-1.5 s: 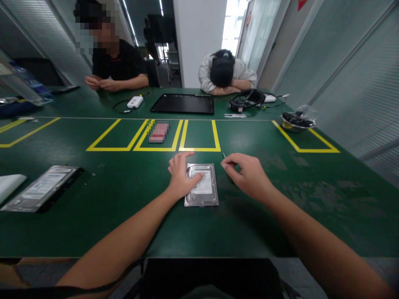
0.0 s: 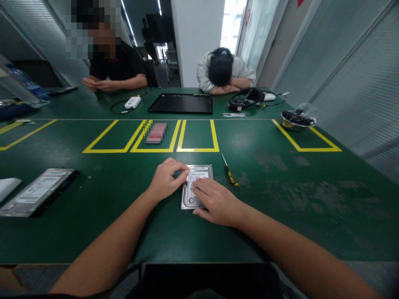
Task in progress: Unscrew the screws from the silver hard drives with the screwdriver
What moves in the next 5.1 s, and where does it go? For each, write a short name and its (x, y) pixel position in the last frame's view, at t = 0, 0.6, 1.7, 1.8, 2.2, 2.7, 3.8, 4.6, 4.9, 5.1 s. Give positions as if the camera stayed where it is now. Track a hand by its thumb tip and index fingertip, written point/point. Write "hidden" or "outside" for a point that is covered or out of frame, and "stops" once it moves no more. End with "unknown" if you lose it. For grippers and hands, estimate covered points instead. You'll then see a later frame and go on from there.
black and yellow screwdriver: (229, 174) (229, 174) (229, 174) (229, 174) (229, 174) (229, 174) (225, 162) stops
small metal screw: (189, 172) (187, 182) stops
left hand: (187, 171)/(188, 173) (185, 180)/(186, 182) (185, 183)/(186, 184) stops
right hand: (194, 214)/(191, 191) (196, 212)/(192, 189) (196, 212)/(193, 191) (196, 212)/(193, 190) (196, 212)/(193, 191) (196, 213)/(192, 191) (228, 176)/(228, 172) stops

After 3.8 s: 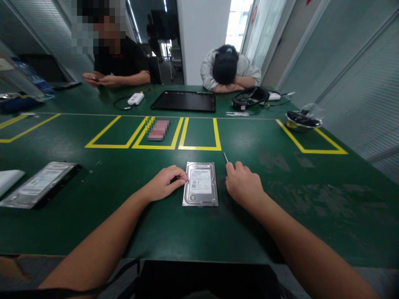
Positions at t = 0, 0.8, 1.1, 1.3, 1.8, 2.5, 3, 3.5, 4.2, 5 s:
black and yellow screwdriver: (227, 161) (226, 160) (226, 160) (226, 161) (226, 160) (234, 159) (223, 154) (189, 156) (187, 159) (184, 164)
right hand: (230, 175)/(230, 171) (232, 176)/(230, 171) (232, 176)/(230, 172) (232, 176)/(230, 172) (232, 176)/(230, 171) (235, 161)/(237, 157) (228, 145)/(228, 144) (187, 151)/(189, 142) (185, 155)/(185, 147) (184, 157)/(181, 155)

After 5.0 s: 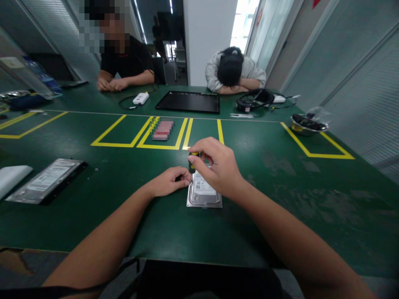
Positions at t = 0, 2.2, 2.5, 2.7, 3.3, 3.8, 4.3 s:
right hand: (192, 157)/(189, 156) (191, 160)/(182, 158) (190, 162)/(183, 159) (194, 161)/(180, 154) (194, 158)/(182, 155) (193, 160)/(180, 158) (193, 160)/(180, 159)

